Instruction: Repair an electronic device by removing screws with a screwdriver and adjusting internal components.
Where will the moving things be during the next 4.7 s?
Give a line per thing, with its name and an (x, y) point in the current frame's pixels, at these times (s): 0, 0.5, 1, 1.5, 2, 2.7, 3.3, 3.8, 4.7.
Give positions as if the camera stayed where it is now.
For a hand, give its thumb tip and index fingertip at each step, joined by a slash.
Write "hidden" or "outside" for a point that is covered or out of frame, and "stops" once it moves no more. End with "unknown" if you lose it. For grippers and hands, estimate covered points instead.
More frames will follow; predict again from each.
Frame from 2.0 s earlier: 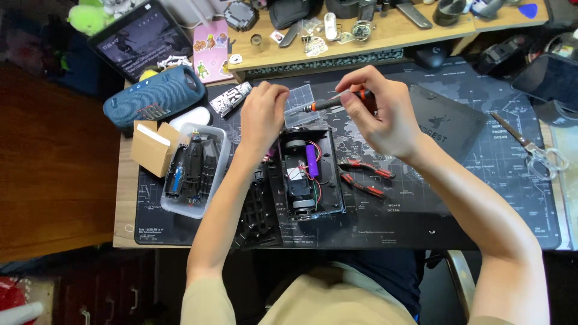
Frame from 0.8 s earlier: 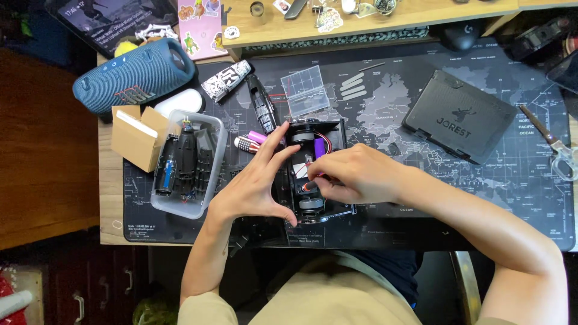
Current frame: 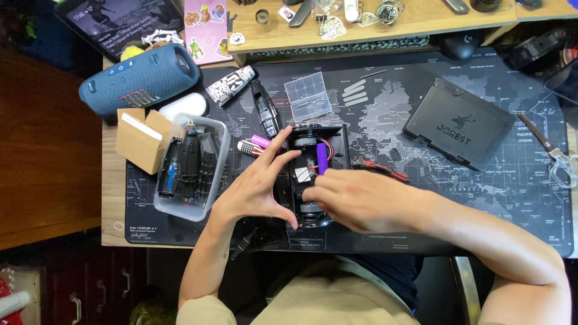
orange and black screwdriver: (319, 195) (315, 199) hidden hidden hidden (353, 163) (378, 129) (336, 187) (345, 176)
left hand: (299, 234)/(302, 153) (298, 235)/(304, 157) (300, 239)/(309, 187) (302, 236)/(305, 195) (303, 238)/(307, 195) (296, 160)/(295, 158) (293, 85)/(294, 79) (307, 193)/(302, 165) (306, 220)/(302, 159)
right hand: (320, 205)/(309, 203) (317, 209)/(305, 199) (316, 218)/(303, 202) (332, 218)/(301, 204) (318, 207)/(310, 202) (359, 160)/(347, 149) (389, 118)/(380, 112) (342, 182)/(338, 190) (339, 174)/(338, 177)

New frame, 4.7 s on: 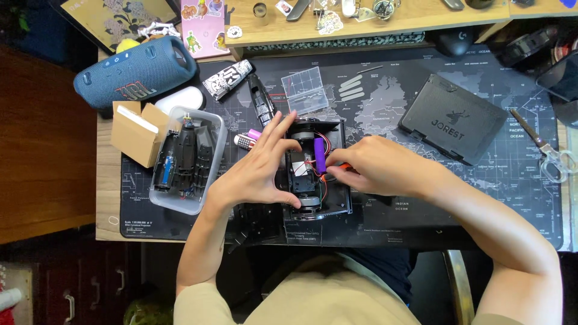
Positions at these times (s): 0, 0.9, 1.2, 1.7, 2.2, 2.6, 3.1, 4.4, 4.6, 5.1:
orange and black screwdriver: (341, 168) hidden hidden (333, 162) (334, 169) (337, 165) (344, 158) (358, 106) stops
black open device chassis: (317, 169) (318, 171) (317, 171) (318, 171) (318, 174) (320, 175) (321, 180) (324, 177) (322, 175) (316, 170)
left hand: (303, 212)/(299, 152) (297, 216)/(296, 150) (298, 215)/(294, 148) (299, 214)/(294, 147) (299, 214)/(293, 148) (302, 220)/(305, 153) (301, 149)/(292, 152) (303, 208)/(292, 154) (304, 203)/(288, 150) (288, 202)/(277, 153)
right hand: (336, 166)/(334, 170) (344, 187)/(338, 187) (348, 186)/(337, 183) (332, 188)/(338, 177) (352, 189)/(332, 187) (349, 185)/(342, 185) (360, 159)/(347, 156) (358, 109)/(356, 101) stops

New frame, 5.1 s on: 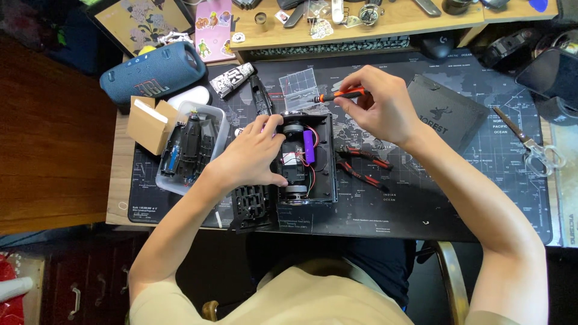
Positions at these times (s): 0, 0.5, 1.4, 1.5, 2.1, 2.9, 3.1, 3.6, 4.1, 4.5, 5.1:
orange and black screwdriver: (340, 94) (353, 95) (325, 138) (327, 137) (329, 136) (320, 137) (321, 135) (329, 117) (311, 148) (305, 154) (300, 153)
purple cylindrical battery: (309, 146) (309, 146) (312, 144) (314, 140) (317, 137) (301, 138) (297, 131) (254, 86) (255, 94) (255, 101) (250, 106)
left hand: (280, 190)/(272, 144) (288, 184)/(273, 146) (282, 183)/(280, 141) (279, 183)/(279, 143) (278, 184)/(280, 144) (293, 166)/(295, 146) (302, 164)/(294, 156) (277, 119)/(280, 124) (279, 114)/(278, 124) (275, 129)/(278, 125) (280, 179)/(278, 120)
right hand: (338, 98)/(340, 89) (340, 96)/(347, 89) (314, 162)/(315, 132) (316, 158)/(318, 132) (317, 157)/(318, 129) (304, 166)/(311, 126) (299, 160)/(305, 120) (316, 122)/(300, 117) (297, 151)/(300, 144) (291, 157)/(294, 151) (288, 159)/(288, 152)

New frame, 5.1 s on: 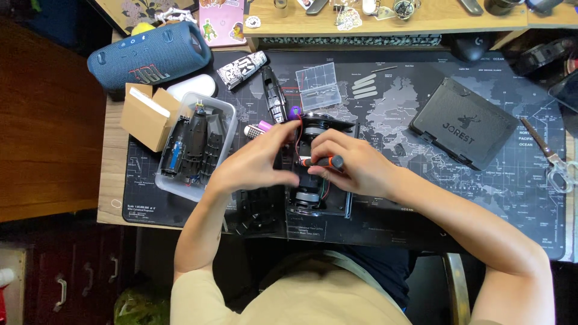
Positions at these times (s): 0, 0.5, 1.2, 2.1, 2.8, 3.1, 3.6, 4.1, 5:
orange and black screwdriver: (325, 162) (328, 164) hidden (326, 171) (326, 174) (327, 174) (326, 172) (327, 173) hidden
black open device chassis: (323, 166) (330, 167) (340, 173) (347, 175) stops
left hand: (300, 187)/(299, 122) (302, 205)/(306, 123) (311, 204)/(316, 131) (304, 156)/(318, 139) (310, 156)/(317, 154) (314, 166)/(320, 165) (316, 171)/(320, 166) stops
right hand: (312, 168)/(312, 160) (317, 160)/(314, 156) (313, 172)/(303, 159) (330, 179)/(314, 160) (329, 185)/(312, 166) (337, 179)/(324, 174) (335, 169)/(329, 169) (337, 174)/(331, 174) (334, 179)/(333, 183)

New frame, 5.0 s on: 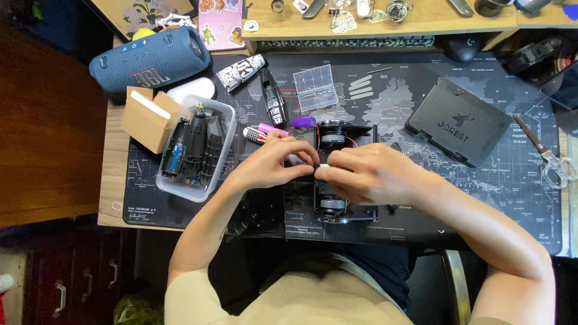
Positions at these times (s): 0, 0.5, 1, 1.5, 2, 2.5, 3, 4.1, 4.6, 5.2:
orange and black screwdriver: hidden hidden (310, 164) (309, 165) hidden hidden hidden (419, 86) (408, 112) (344, 154)
black open device chassis: (346, 172) (347, 173) (348, 172) (348, 172) (350, 172) (346, 170) (345, 173) (361, 177) (361, 177) (355, 171)
left hand: (316, 172)/(316, 164) (315, 173)/(313, 166) (318, 173)/(314, 165) (319, 176)/(318, 165) (325, 179)/(321, 163) (317, 174)/(311, 167) (313, 169)/(310, 165) (306, 87)/(304, 87) (309, 84)/(311, 85) (326, 184)/(326, 151)
right hand: (331, 174)/(330, 178) (334, 174)/(304, 165) (342, 177)/(310, 161) (340, 178)/(310, 169) (352, 177)/(320, 171) (357, 173)/(326, 168) (360, 171)/(331, 163) (439, 54)/(443, 31) (410, 81)/(396, 71) (337, 167)/(344, 167)

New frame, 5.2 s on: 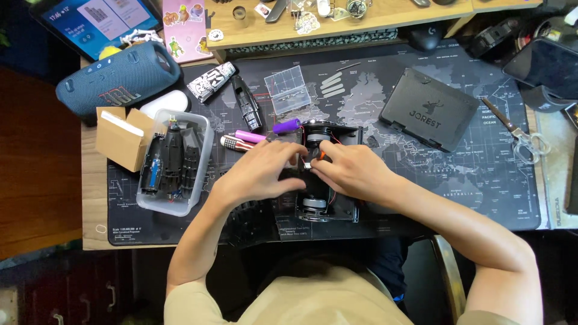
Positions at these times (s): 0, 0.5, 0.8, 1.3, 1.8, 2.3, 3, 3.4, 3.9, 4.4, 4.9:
orange and black screwdriver: (322, 154) (323, 143) (326, 138) (326, 136) (328, 136) (329, 135) (327, 143) (325, 146) (326, 146) (328, 141) (329, 140)
left hand: (306, 186)/(303, 153) (300, 189)/(305, 145) (297, 188)/(303, 139) (293, 188)/(301, 141) (293, 186)/(301, 144) (293, 185)/(305, 151) (292, 184)/(303, 147) (293, 181)/(309, 145) (293, 180)/(308, 143) (294, 181)/(307, 151) (294, 179)/(306, 155)
right hand: (316, 168)/(323, 167) (319, 161)/(321, 153) (319, 158)/(321, 153) (318, 155)/(322, 154) (320, 154)/(322, 152) (321, 152)/(322, 150) (315, 162)/(314, 156) (316, 166)/(311, 158) (315, 167)/(311, 159) (316, 158)/(312, 156) (318, 156)/(313, 156)

